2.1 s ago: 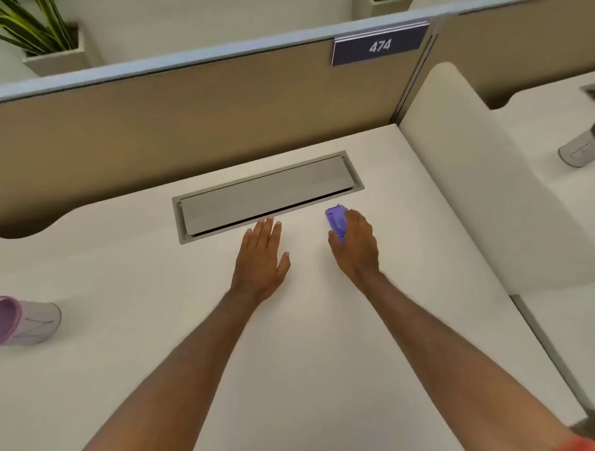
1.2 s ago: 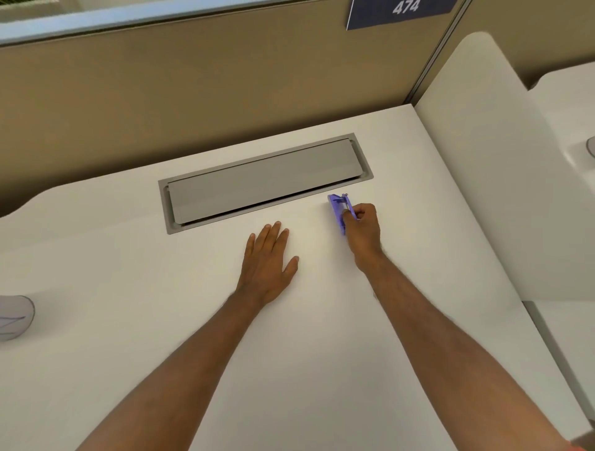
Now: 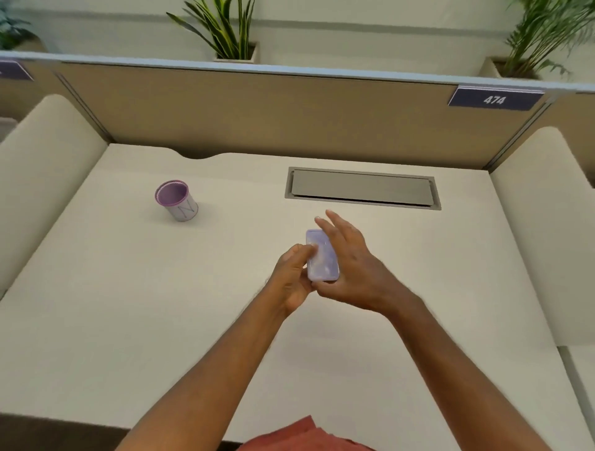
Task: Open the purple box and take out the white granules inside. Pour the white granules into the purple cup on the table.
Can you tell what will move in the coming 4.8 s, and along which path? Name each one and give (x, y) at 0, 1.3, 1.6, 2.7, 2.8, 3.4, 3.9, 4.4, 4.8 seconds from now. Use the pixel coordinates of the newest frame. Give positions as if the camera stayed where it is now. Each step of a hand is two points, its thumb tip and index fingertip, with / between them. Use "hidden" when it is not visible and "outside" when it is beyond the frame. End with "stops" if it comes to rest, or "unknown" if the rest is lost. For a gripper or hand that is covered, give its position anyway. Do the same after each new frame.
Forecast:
purple box (hole punch): (322, 256) (173, 238) (168, 233) (179, 231) (179, 231) (179, 232) (168, 214) (160, 184) (155, 172)
clear plastic lid: (322, 255) (166, 236) (161, 230) (195, 202) (200, 204) (229, 239) hidden hidden hidden
white granules: hidden hidden hidden (184, 234) (184, 234) (185, 236) (173, 220) (164, 190) (160, 181)
left hand: (318, 248)/(319, 251) (168, 218)/(196, 217) (166, 214)/(192, 216) (164, 218)/(188, 222) (163, 218)/(187, 221) (166, 221)/(188, 221) (155, 206)/(179, 204) (138, 178)/(160, 181) (137, 160)/(149, 161)
right hand: (311, 281)/(315, 223) (154, 254)/(156, 216) (156, 241)/(156, 216) (216, 205)/(212, 199) (220, 210)/(218, 204) (244, 247)/(248, 240) (154, 220)/(175, 206) (150, 195)/(167, 175) (150, 187)/(166, 166)

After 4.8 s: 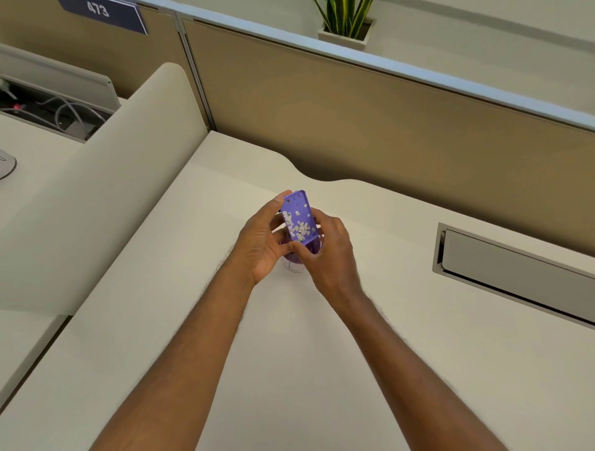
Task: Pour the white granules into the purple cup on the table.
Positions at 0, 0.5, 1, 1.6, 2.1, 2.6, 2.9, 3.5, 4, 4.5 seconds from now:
purple box (hole punch): (299, 219) (296, 217) (293, 218) (293, 219) (294, 220) (296, 222) (293, 220) (295, 220) (296, 222) (302, 238)
white granules: (297, 228) (298, 237) (293, 239) (297, 252) stops
left hand: (282, 199)/(292, 199) (285, 200)/(290, 195) (286, 205)/(286, 193) (281, 211)/(284, 197) (287, 211)/(287, 196) (289, 214)/(288, 197) (287, 211)/(285, 196) (286, 212)/(286, 197) (289, 214)/(289, 198) (313, 250)/(312, 223)
right hand: (290, 242)/(312, 211) (313, 241)/(311, 214) (303, 264)/(308, 228) (297, 269)/(303, 233) (296, 272)/(301, 236) (296, 270)/(306, 234) (298, 271)/(305, 233) (296, 271)/(304, 234) (297, 270)/(304, 235) (286, 253)/(312, 224)

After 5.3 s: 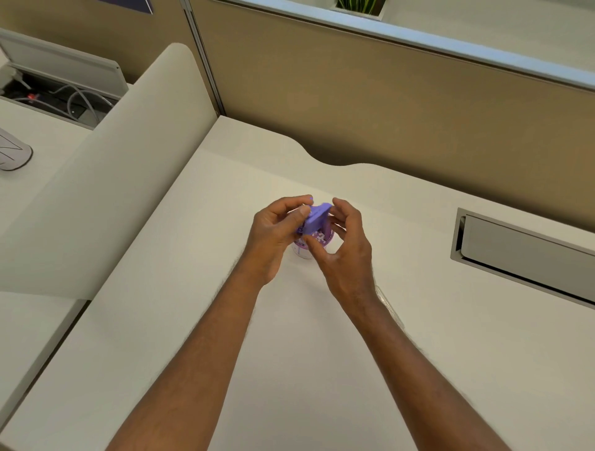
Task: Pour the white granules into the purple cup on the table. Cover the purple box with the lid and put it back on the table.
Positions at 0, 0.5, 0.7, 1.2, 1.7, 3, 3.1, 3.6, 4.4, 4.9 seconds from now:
purple box (hole punch): (315, 219) (305, 210) (304, 210) (314, 222) (342, 274) (422, 405) (425, 404) (443, 415) (442, 404) (431, 377)
clear plastic lid: (390, 308) (390, 308) (390, 308) (372, 312) (406, 334) (442, 441) (445, 440) outside (464, 444) (450, 414)
left hand: (303, 208)/(310, 199) (287, 195)/(292, 189) (287, 198)/(290, 189) (293, 206)/(303, 206) (321, 250)/(336, 252) (428, 367)/(444, 348) (427, 367)/(446, 351) (463, 383)/(476, 381) (438, 361)/(462, 355) (428, 335)/(434, 327)
right hand: (304, 236)/(332, 205) (316, 248)/(321, 222) (329, 249)/(329, 229) (364, 326)/(374, 298) (416, 325)/(408, 312) (450, 369)/(433, 360) (451, 370)/(435, 361) (472, 375)/(452, 368) (470, 383)/(461, 364) (456, 407)/(437, 404)

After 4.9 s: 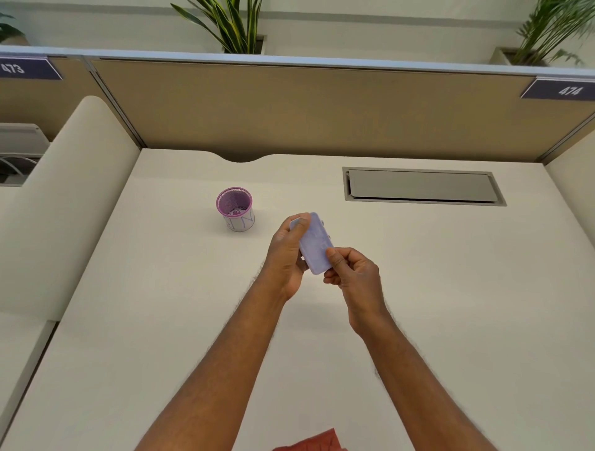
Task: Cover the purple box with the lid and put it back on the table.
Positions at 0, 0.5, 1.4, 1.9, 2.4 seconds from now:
purple box (hole punch): (315, 244) (310, 246) (416, 240) (472, 232) (512, 224)
left hand: (306, 220)/(312, 218) (300, 218)/(310, 222) (409, 223)/(406, 226) (460, 212)/(464, 217) (468, 229)/(464, 222)
right hand: (329, 250)/(323, 258) (315, 263)/(322, 245) (420, 250)/(427, 232) (466, 238)/(477, 231) (504, 226)/(517, 226)

